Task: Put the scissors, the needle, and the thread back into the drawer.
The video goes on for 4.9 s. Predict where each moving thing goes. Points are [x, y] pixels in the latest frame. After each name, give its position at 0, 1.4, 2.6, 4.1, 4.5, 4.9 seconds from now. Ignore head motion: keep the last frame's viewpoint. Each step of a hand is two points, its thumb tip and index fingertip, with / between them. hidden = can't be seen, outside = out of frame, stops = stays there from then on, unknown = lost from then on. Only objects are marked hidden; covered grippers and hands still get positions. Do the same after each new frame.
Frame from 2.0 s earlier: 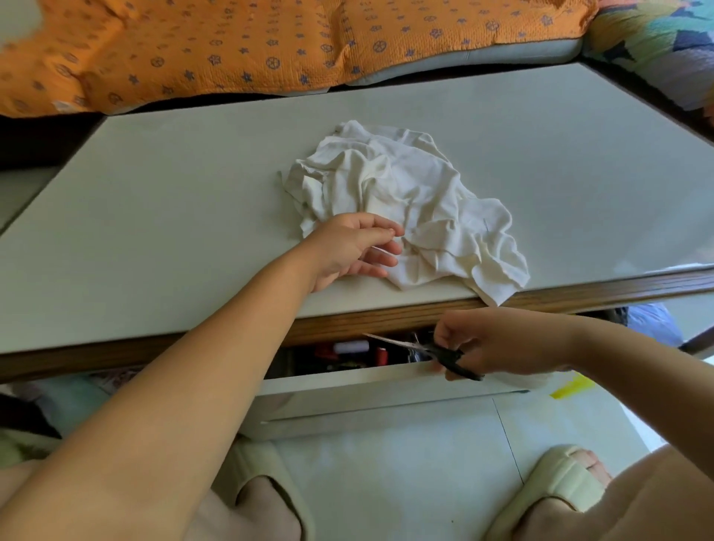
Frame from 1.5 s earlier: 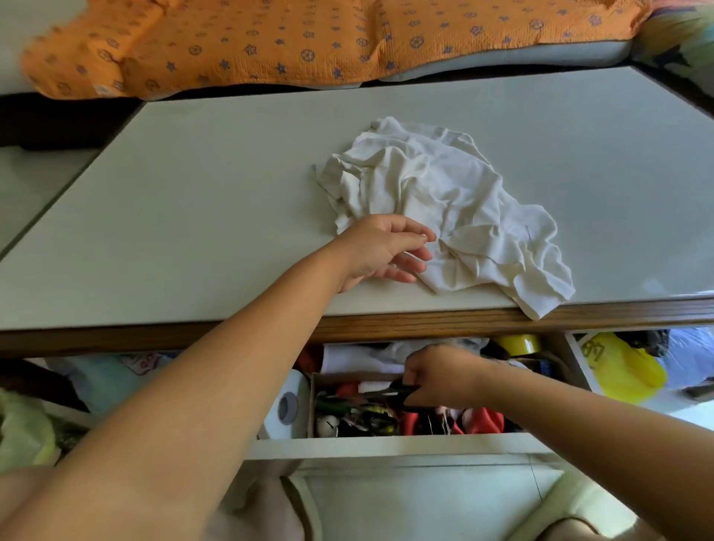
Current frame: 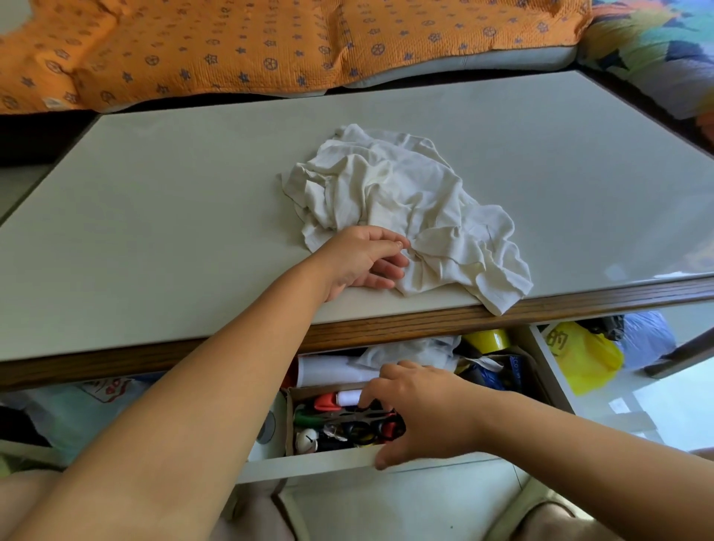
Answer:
white drawer: [385, 461] [409, 365] [409, 365] [406, 388] [392, 424] [400, 420]
white thread spool: [353, 398] [353, 398] [353, 398] [353, 398] [353, 398] [378, 373]
left hand: [399, 246]/[407, 247] [469, 260]/[461, 221] [420, 250]/[430, 245] [398, 341]/[406, 345] [353, 377]/[344, 383] [356, 390]/[356, 388]
right hand: [365, 453]/[346, 386] [481, 239]/[494, 241] [436, 388]/[439, 390] [430, 412]/[429, 418] [430, 373]/[438, 380] [417, 381]/[421, 390]

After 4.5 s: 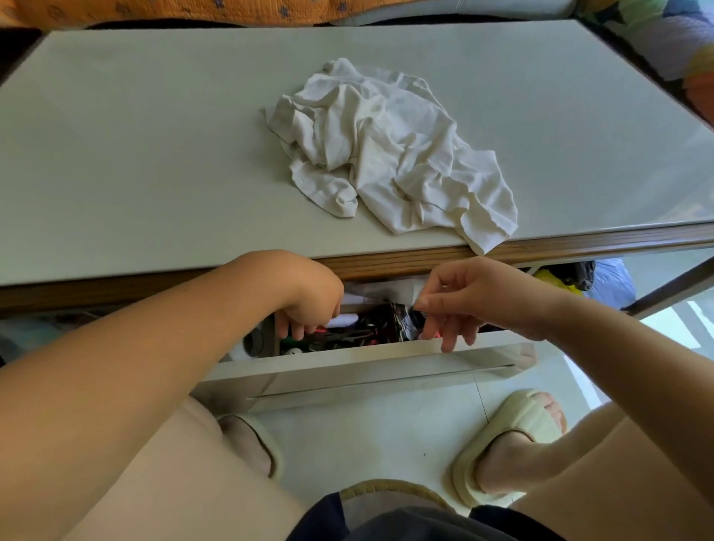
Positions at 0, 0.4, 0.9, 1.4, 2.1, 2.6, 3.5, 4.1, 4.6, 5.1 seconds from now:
white drawer: [374, 366] [390, 350] stops
white thread spool: [340, 321] [362, 303] [393, 275] [427, 246] [482, 207] [486, 210] [478, 203] [485, 177] [486, 172] [477, 185]
needle with white thread: hidden hidden hidden [457, 229] [503, 206] [502, 213] [507, 204] [508, 171] hidden hidden
left hand: [340, 315]/[330, 323] [340, 332]/[341, 332] [335, 336]/[331, 338] [443, 245]/[433, 243] [505, 210]/[488, 217] [506, 216]/[495, 219] [473, 215]/[489, 208] [495, 182]/[480, 177] [482, 175]/[485, 170] [474, 198]/[485, 178]
right hand: [416, 306]/[423, 314] [402, 317]/[406, 326] [415, 312]/[415, 322] [479, 217]/[468, 223] [516, 209]/[510, 211] [504, 215]/[517, 212] [528, 217]/[517, 221] [486, 199]/[490, 213] [492, 185]/[497, 198] [495, 185]/[493, 191]

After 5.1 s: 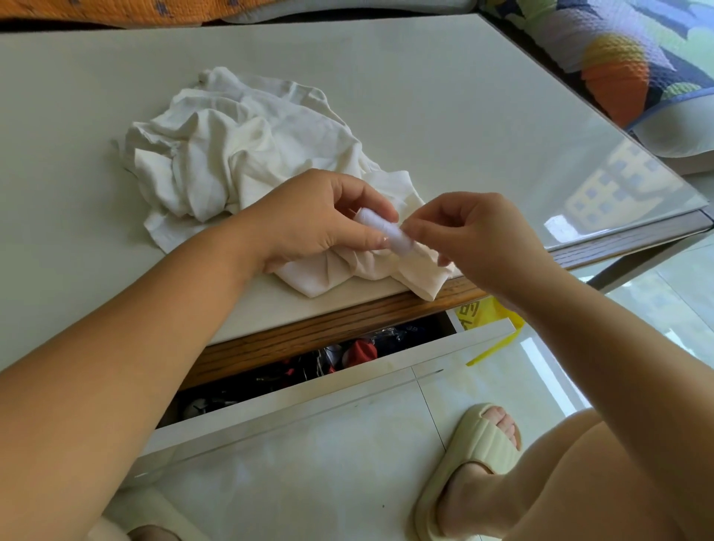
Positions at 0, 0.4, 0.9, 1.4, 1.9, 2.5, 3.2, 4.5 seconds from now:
white drawer: [329, 395] [329, 395] [309, 417] [287, 478] [282, 514] [323, 420] [314, 368] [314, 368]
white thread spool: [384, 230] [379, 235] [342, 309] [295, 399] [220, 455] [220, 455] hidden hidden
left hand: [384, 243]/[393, 218] [367, 251]/[380, 219] [332, 332]/[339, 308] [306, 365]/[308, 346] [285, 318]/[293, 317] [297, 300]/[305, 301] [305, 205]/[321, 185] [351, 197]/[361, 182]
right hand: [407, 224]/[406, 233] [398, 246]/[383, 256] [379, 351]/[364, 366] [305, 412]/[308, 413] [249, 508]/[260, 458] [283, 444]/[280, 389] [374, 236]/[382, 215] [377, 199]/[374, 185]

